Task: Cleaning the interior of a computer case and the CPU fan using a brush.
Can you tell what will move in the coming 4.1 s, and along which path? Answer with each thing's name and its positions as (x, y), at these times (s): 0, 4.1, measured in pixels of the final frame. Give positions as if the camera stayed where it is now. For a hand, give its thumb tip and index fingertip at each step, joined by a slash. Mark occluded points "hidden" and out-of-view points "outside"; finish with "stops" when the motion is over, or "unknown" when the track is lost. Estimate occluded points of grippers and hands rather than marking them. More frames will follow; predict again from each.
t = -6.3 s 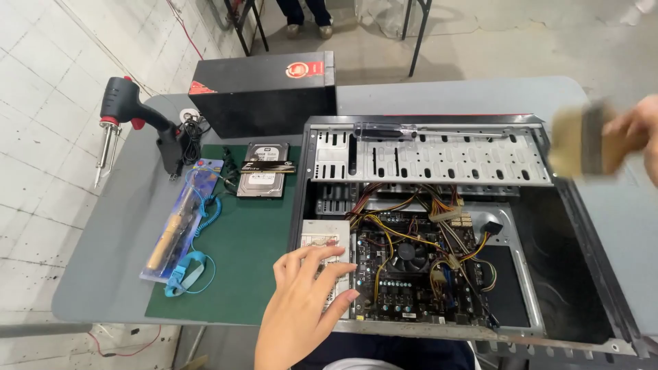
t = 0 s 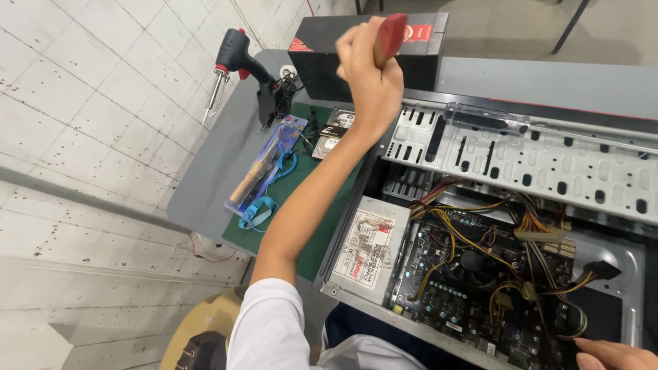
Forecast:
left hand: (386, 75)/(392, 45) (533, 102)/(540, 76)

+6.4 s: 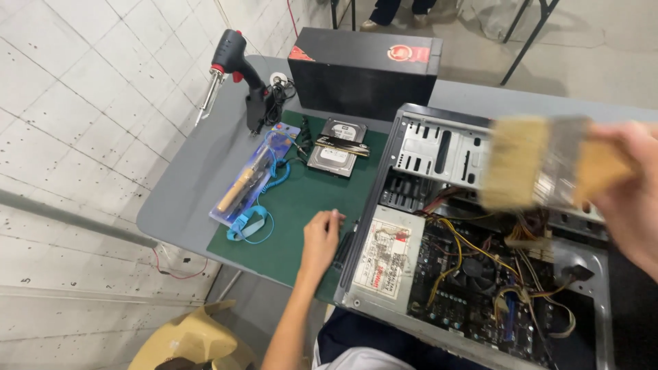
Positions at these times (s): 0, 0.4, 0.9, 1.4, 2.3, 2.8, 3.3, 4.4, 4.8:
wide paintbrush with red-tipped wooden handle: (571, 164) (478, 127) (502, 128) (523, 130) outside (431, 121) (573, 160) (474, 122) (625, 157)
right hand: (616, 122)/(615, 132) (459, 131)/(464, 123) (647, 164)/(643, 166) (484, 146)/(480, 145) outside (416, 130)/(416, 127) (554, 161)/(550, 168) (463, 127)/(443, 124) (621, 171)/(604, 171)

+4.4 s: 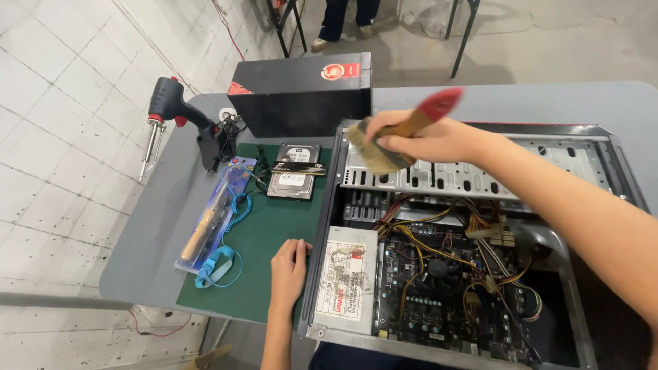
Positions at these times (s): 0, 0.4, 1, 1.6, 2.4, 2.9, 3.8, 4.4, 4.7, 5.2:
wide paintbrush with red-tipped wooden handle: (399, 134) (550, 140) (435, 135) (411, 148) (524, 132) (362, 108) (610, 94) (381, 125) (384, 127) (581, 129)
right hand: (390, 140)/(372, 140) (548, 154)/(536, 156) (429, 153)/(433, 166) (400, 156)/(398, 160) (507, 129)/(510, 142) (344, 112)/(340, 110) (604, 119)/(601, 121) (363, 136)/(361, 139) (366, 133)/(364, 132) (566, 136)/(571, 149)

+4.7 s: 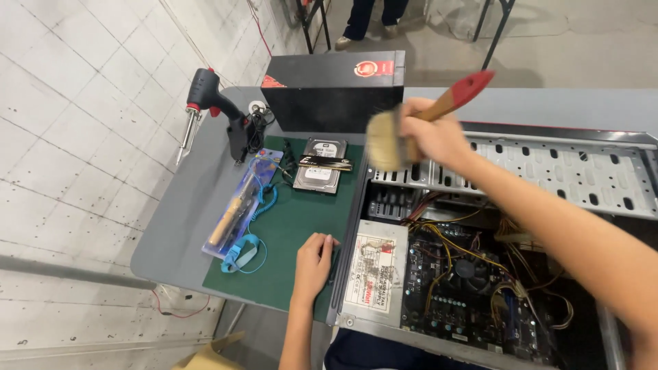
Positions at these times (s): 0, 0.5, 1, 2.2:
wide paintbrush with red-tipped wooden handle: (419, 123) (627, 133) (437, 143) (558, 251)
left hand: (328, 234)/(336, 245) (328, 239)/(336, 250) (331, 238)/(336, 249) (291, 249)/(317, 252)
right hand: (400, 128)/(398, 127) (611, 140)/(615, 153) (434, 158)/(437, 157) (554, 231)/(570, 245)

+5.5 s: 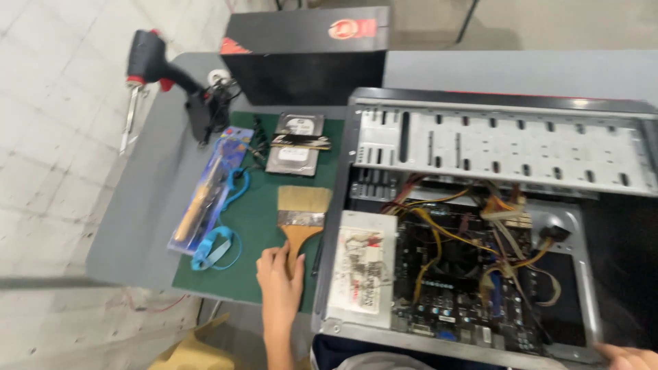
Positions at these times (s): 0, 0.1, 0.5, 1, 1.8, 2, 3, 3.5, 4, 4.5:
wide paintbrush with red-tipped wooden handle: (299, 228) (302, 232) (319, 227) stops
left hand: (301, 258)/(289, 242) (300, 260)/(287, 244) (289, 262)/(281, 243) (473, 254)/(447, 267) (482, 205)/(508, 193) (482, 190)/(505, 188) (484, 191)/(541, 182) (463, 225)/(497, 213) (429, 243)/(426, 237) (388, 248)/(407, 240)

